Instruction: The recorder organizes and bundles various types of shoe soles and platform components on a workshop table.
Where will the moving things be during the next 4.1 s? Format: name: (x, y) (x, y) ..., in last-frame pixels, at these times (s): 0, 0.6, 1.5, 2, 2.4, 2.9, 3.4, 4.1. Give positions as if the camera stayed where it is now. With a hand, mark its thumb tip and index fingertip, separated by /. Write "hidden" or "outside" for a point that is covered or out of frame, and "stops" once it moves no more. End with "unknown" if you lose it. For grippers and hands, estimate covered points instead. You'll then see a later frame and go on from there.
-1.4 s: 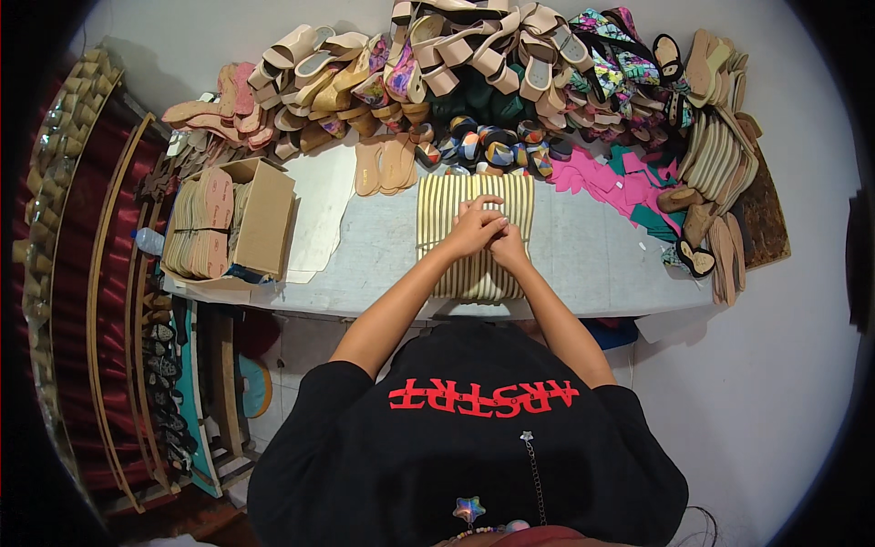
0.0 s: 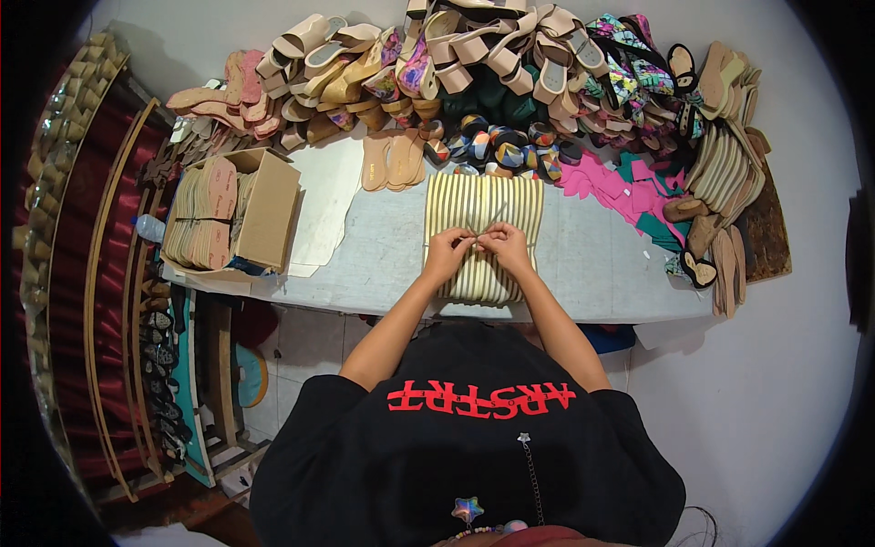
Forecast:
left hand: (471, 241)/(471, 240) (475, 229)/(474, 234) (477, 237)/(472, 237) (458, 240)/(454, 243) (461, 230)/(458, 232) (471, 229)/(466, 234) (469, 220)/(465, 223) (473, 242)/(475, 236)
right hand: (480, 238)/(480, 235) (480, 243)/(480, 236) (494, 226)/(501, 220) (513, 237)/(526, 235) (506, 230)/(507, 222) (483, 235)/(488, 235) (480, 238)/(484, 233) (480, 241)/(482, 236)

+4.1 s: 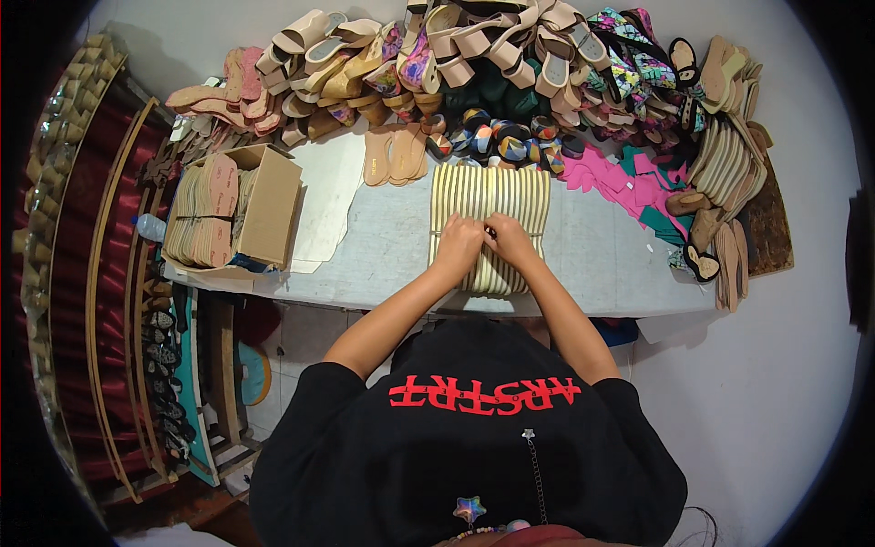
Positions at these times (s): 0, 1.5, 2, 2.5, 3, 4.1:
right hand: (483, 235)/(486, 229) (498, 238)/(503, 239) (501, 236)/(505, 236) (502, 234)/(507, 237) (501, 236)/(507, 240) (493, 227)/(489, 227)

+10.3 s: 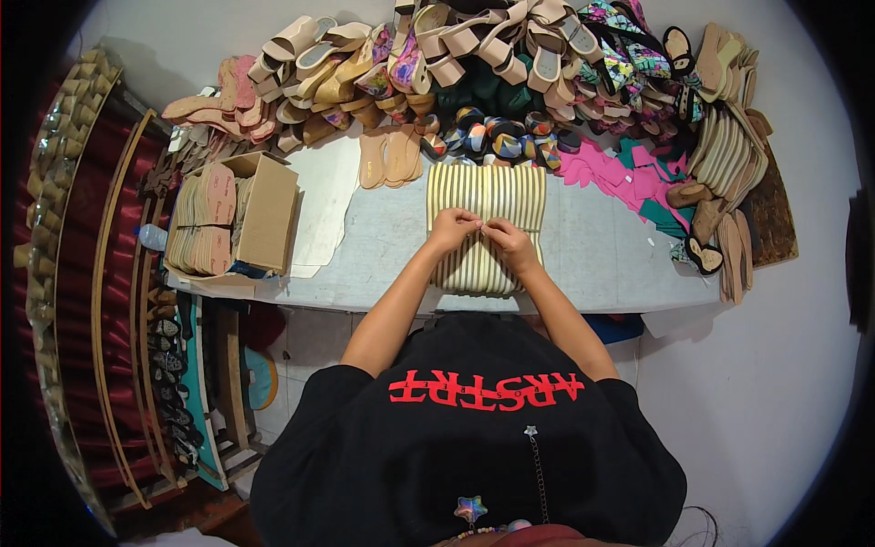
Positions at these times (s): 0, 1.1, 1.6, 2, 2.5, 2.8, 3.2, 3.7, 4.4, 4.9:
bundle of cream and yellow soles: (485, 228) (485, 228) (485, 228) (485, 228) (485, 228) (485, 228) (485, 228) (484, 228) (415, 197) (245, 191)
thin olive tying string: (483, 226) (483, 222) (483, 222) (483, 225) (482, 229) (481, 226) (477, 230) (478, 231) (407, 206) (241, 193)
left hand: (480, 225)/(478, 223) (479, 223)/(474, 223) (478, 225)/(475, 225) (476, 230)/(476, 226) (477, 233)/(475, 231) (472, 232)/(470, 231) (468, 235)/(465, 234) (442, 251)/(422, 243) (382, 246)/(358, 229) (231, 229)/(232, 219)
right hand: (489, 238)/(485, 229) (484, 227)/(486, 223) (487, 224)/(487, 216) (486, 223)/(489, 214) (493, 223)/(496, 217) (497, 217)/(499, 214) (502, 219)/(508, 219) (535, 232)/(548, 230) (462, 237)/(482, 214) (258, 204)/(283, 171)

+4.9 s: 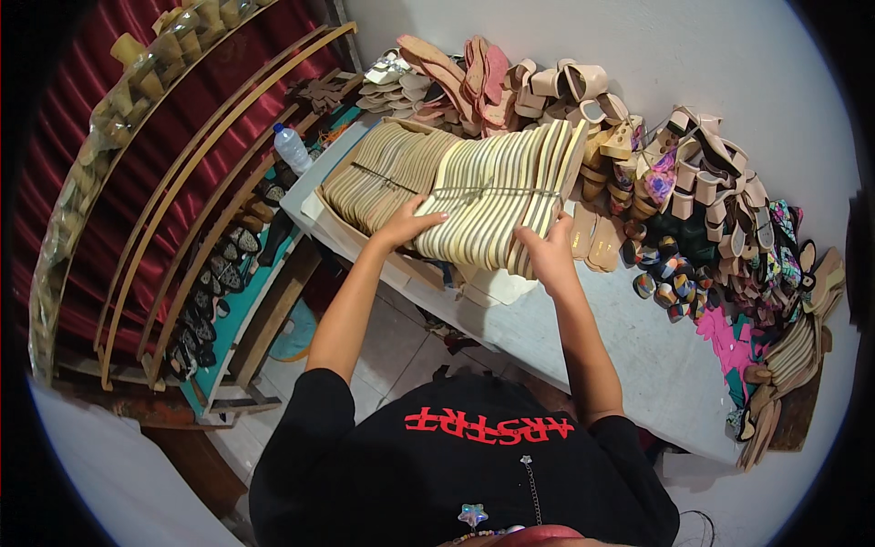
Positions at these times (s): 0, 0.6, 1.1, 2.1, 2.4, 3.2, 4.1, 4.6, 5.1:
bundle of cream and yellow soles: (495, 196) (493, 185) (401, 165) (386, 168) (378, 160) (378, 158) (393, 161) stops
thin olive tying string: (487, 193) (466, 172) (382, 153) (370, 157) hidden hidden (382, 158) hidden hidden
left hand: (448, 218)/(434, 201) (438, 199)/(419, 181) (355, 175)/(341, 155) (349, 156)/(333, 145) (420, 174)/(384, 124) (427, 169)/(379, 131) (622, 340)/(627, 314) (629, 393)/(625, 374) (651, 390)/(648, 374)
right hand: (523, 227)/(552, 209) (522, 242)/(559, 211) (417, 208)/(455, 188) (388, 207)/(434, 191) (407, 194)/(445, 165) (451, 202)/(472, 184) (646, 333)/(648, 329) (666, 394)/(667, 390) (678, 421)/(679, 418)

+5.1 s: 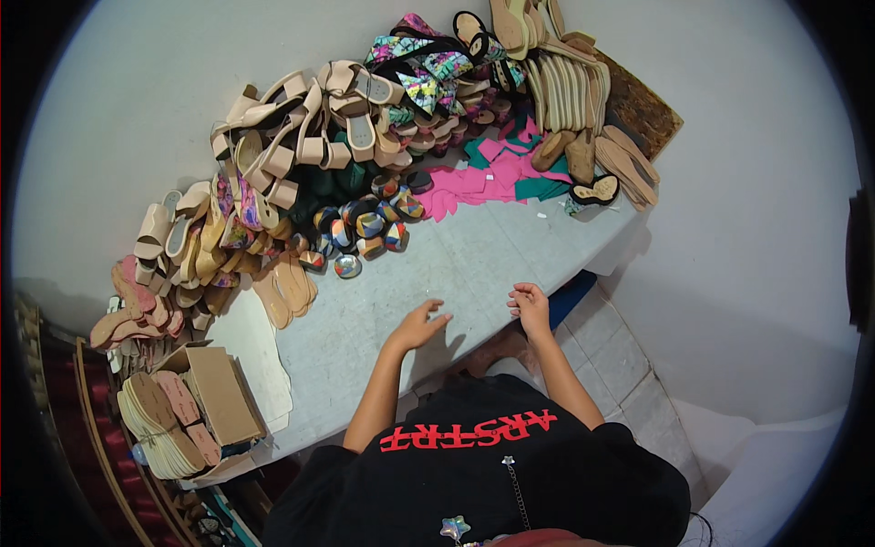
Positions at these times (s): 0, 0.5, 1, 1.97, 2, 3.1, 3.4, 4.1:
small stack of cream and tan soles: (511, 23) (511, 23) (511, 23) (509, 14) (508, 14) (507, 14) (503, 16) (538, 88)
left hand: (448, 318)/(439, 305) (492, 262)/(484, 257) (534, 217)/(525, 213) (524, 68)/(505, 36) (523, 68)/(504, 36) (520, 51)/(498, 34) (511, 49)/(491, 34) (512, 110)/(498, 97)
right hand: (514, 293)/(514, 288) (554, 221)/(551, 217) (588, 155)/(586, 154) (525, 54)/(524, 48) (525, 54)/(523, 49) (529, 55)/(528, 42) (529, 61)/(531, 44) (552, 102)/(548, 51)

